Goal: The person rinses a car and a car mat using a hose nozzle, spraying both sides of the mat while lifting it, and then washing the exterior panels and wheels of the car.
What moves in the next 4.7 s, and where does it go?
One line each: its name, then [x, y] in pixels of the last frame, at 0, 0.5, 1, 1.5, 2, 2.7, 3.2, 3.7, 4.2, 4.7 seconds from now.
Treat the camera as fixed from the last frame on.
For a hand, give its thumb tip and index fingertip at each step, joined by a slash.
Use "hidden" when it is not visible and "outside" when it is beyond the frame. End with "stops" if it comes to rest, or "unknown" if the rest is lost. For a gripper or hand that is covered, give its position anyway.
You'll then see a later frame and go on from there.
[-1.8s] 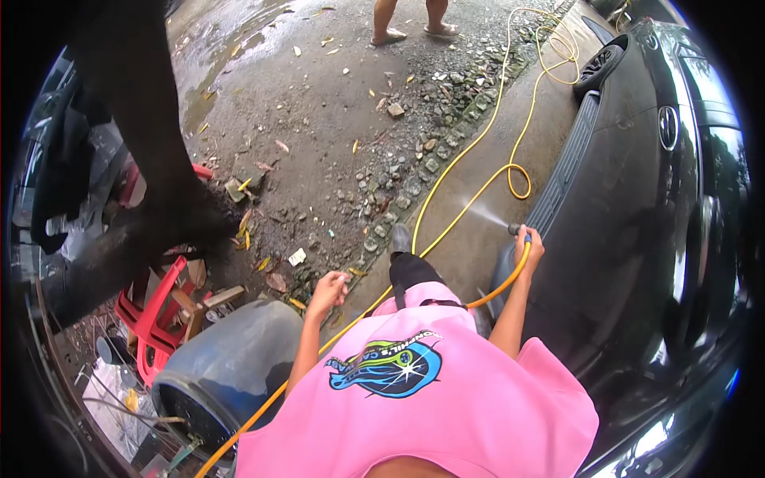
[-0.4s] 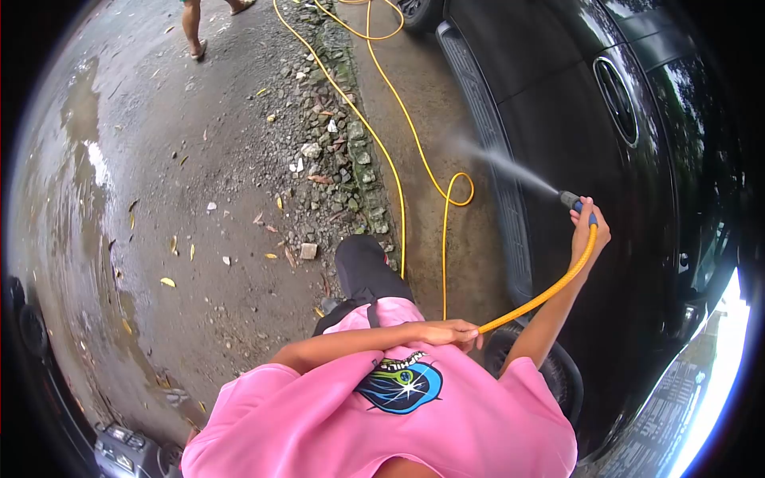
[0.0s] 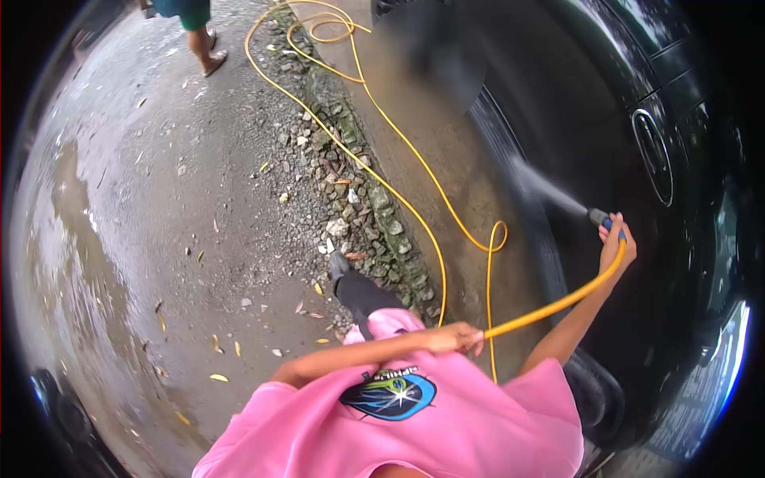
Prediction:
grey and blue hose nozzle: [601, 219] [523, 45] outside outside hidden outside outside hidden hidden hidden
yellow garden hose: [562, 305] [426, 102] [215, 45] outside outside outside outside outside outside outside
left hand: [481, 328]/[473, 349] [302, 135]/[298, 177] [179, 101]/[179, 127] [162, 20]/[158, 33] [134, 9]/[132, 16] outside outside outside outside outside
right hand: [621, 205]/[613, 203] [543, 16]/[548, 36] outside unknown

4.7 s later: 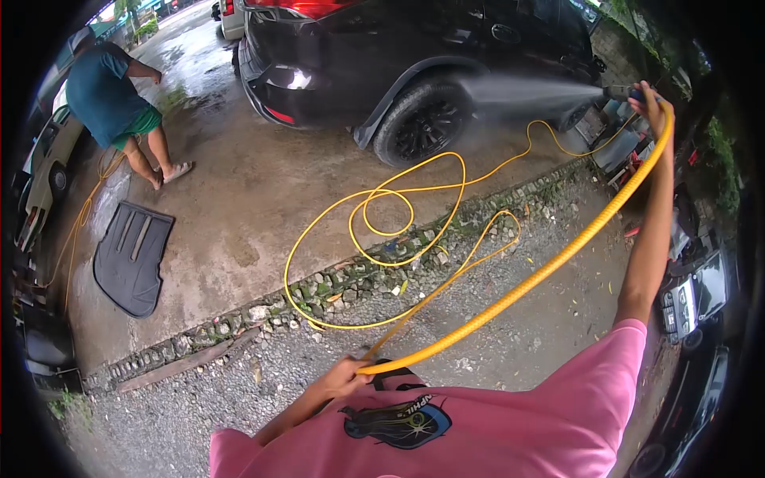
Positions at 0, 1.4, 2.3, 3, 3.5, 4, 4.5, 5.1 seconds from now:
grey and blue hose nozzle: [623, 93] [457, 139] [83, 242] [41, 286] [32, 325] [36, 316] [29, 301] hidden
yellow garden hose: [550, 270] [338, 418] [100, 424] hidden hidden hidden hidden hidden
left hand: [373, 375]/[370, 374] [217, 447]/[222, 442] [116, 456]/[121, 455] unknown
right hand: [644, 81]/[635, 82] [473, 113]/[467, 117] [60, 222]/[80, 222] [32, 280]/[37, 278] unknown

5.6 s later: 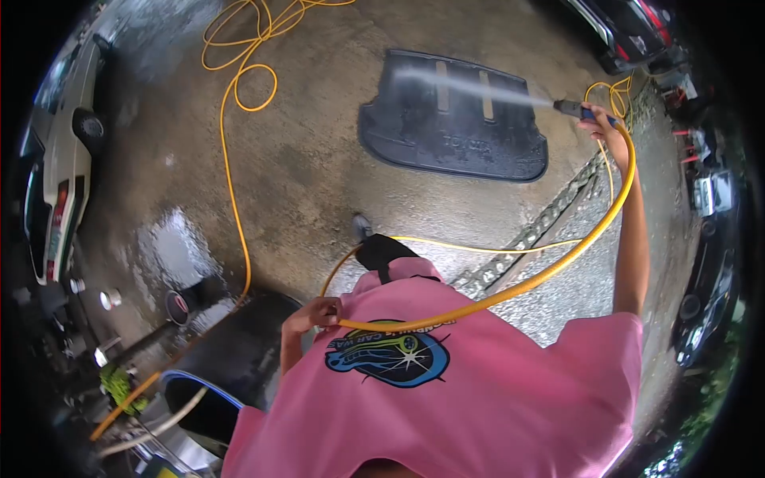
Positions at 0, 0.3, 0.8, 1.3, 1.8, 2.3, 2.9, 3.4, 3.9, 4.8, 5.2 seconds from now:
grey and blue hose nozzle: [573, 109] [518, 76] [462, 105] [454, 212] [488, 197] [547, 175] [551, 131] [514, 136] [480, 144] [477, 149] [488, 149]
yellow garden hose: [526, 286] [475, 240] [304, 247] [261, 290] [307, 241] [401, 163] [407, 108] [386, 52] [371, 66] [366, 72] [374, 73]
left hand: [338, 318]/[336, 317] [283, 276]/[287, 275] [185, 240]/[196, 245] [172, 202]/[179, 208] [207, 150]/[209, 156] [269, 88]/[265, 96] [285, 75]/[281, 82] [519, 132]/[505, 130] [471, 143]/[463, 140] [474, 142]/[466, 140] [481, 146]/[473, 143]
right hand: [599, 103]/[588, 99] [543, 53]/[534, 58] [490, 92]/[483, 98] [468, 231]/[480, 218] [513, 206]/[506, 204] [567, 179]/[561, 179] [561, 129]/[558, 132] [516, 135]/[519, 136] [496, 148]/[478, 145] [475, 147]/[468, 150] [485, 145]/[481, 161]

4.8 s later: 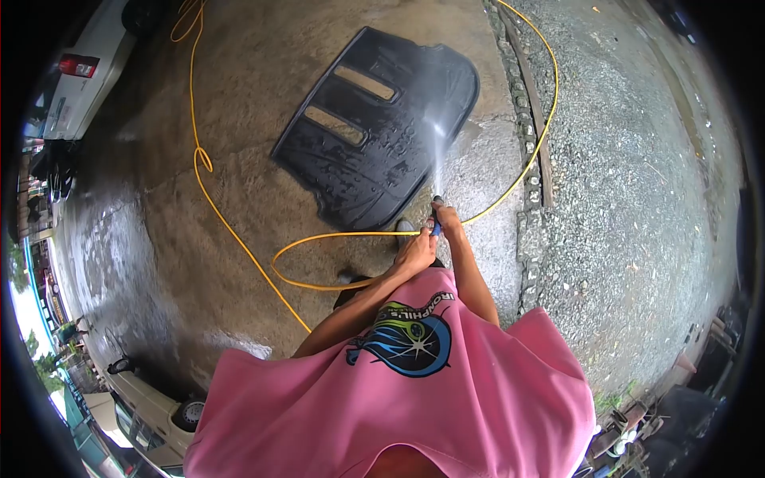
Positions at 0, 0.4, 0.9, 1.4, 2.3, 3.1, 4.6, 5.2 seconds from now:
grey and blue hose nozzle: [438, 212] [445, 204] [449, 204] [447, 200] [447, 193] [453, 190] [402, 314] [294, 329]
yellow garden hose: [311, 287] [316, 284] [320, 287] [319, 286] [311, 285] [313, 277] [357, 403] [281, 413]
left hand: [435, 234]/[426, 232] [442, 229]/[433, 228] [446, 230]/[438, 226] [445, 228]/[435, 229] [443, 230]/[434, 220] [447, 222]/[440, 215] [283, 401]/[286, 396] [240, 403]/[244, 400]
right hand: [432, 198]/[430, 205] [438, 195]/[449, 204] [447, 189]/[444, 204] [443, 186]/[443, 202] [444, 201]/[447, 205] [451, 195]/[452, 203] [408, 325]/[414, 331] [298, 339]/[310, 342]

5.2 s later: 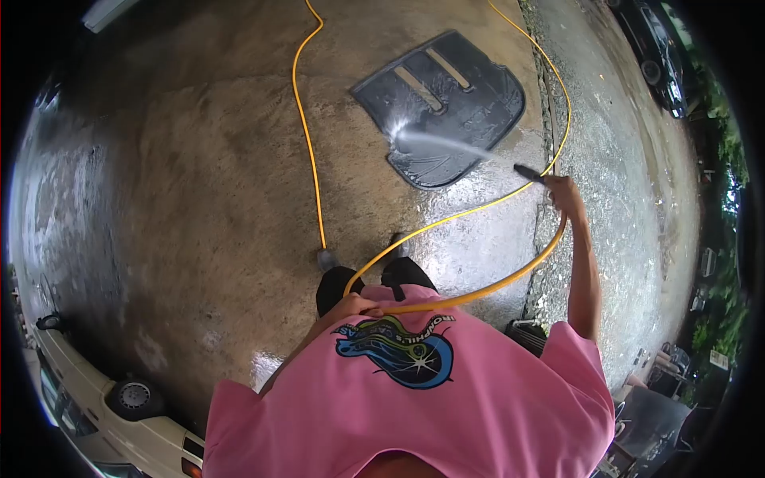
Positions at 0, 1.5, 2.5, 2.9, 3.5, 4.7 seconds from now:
grey and blue hose nozzle: [530, 174] [523, 60] [496, 21] [486, 18] [510, 39] [349, 92]
yellow garden hose: [496, 287] [481, 144] [445, 62] [438, 46] [427, 30] [234, 61]
left hand: [382, 311]/[375, 312] [384, 163]/[368, 176] [329, 66]/[322, 82] [323, 43]/[314, 55] [353, 17]/[353, 19] [296, 76]/[296, 79]
right hand: [549, 175]/[547, 185] [536, 64]/[534, 71] [507, 20]/[506, 31] [498, 17]/[498, 26] [515, 37]/[517, 46] [329, 82]/[344, 100]

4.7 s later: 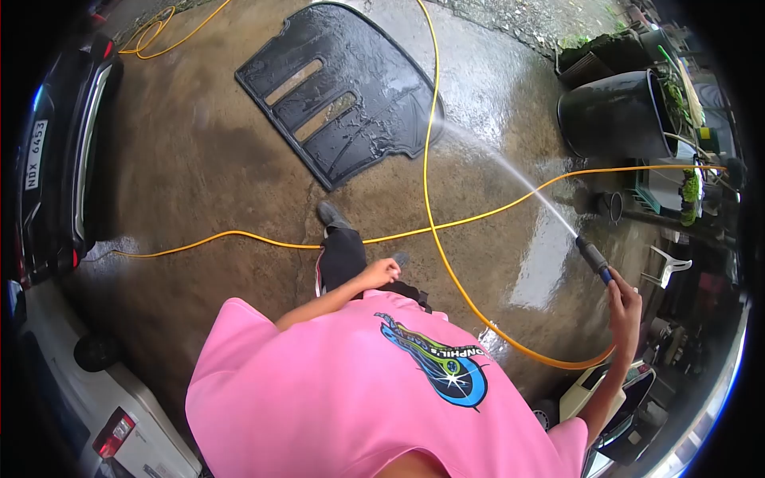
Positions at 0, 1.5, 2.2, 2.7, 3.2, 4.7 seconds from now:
grey and blue hose nozzle: [594, 259] [390, 167] [361, 123] [369, 95] [401, 78] [647, 225]
yellow garden hose: [526, 351] [375, 198] [326, 161] [318, 168] [323, 160] [612, 246]
black rubber car mat: [338, 96] [338, 96] [338, 96] [337, 97] [322, 82] outside
left hand: [397, 269]/[398, 269] [338, 220]/[341, 220] [334, 197]/[330, 204] [328, 183]/[319, 186] [311, 146]/[308, 148] unknown
right hand: [613, 281]/[610, 267] [412, 178]/[411, 168] [366, 116]/[373, 113] [368, 97]/[377, 95] [410, 78]/[418, 79] [651, 279]/[662, 258]

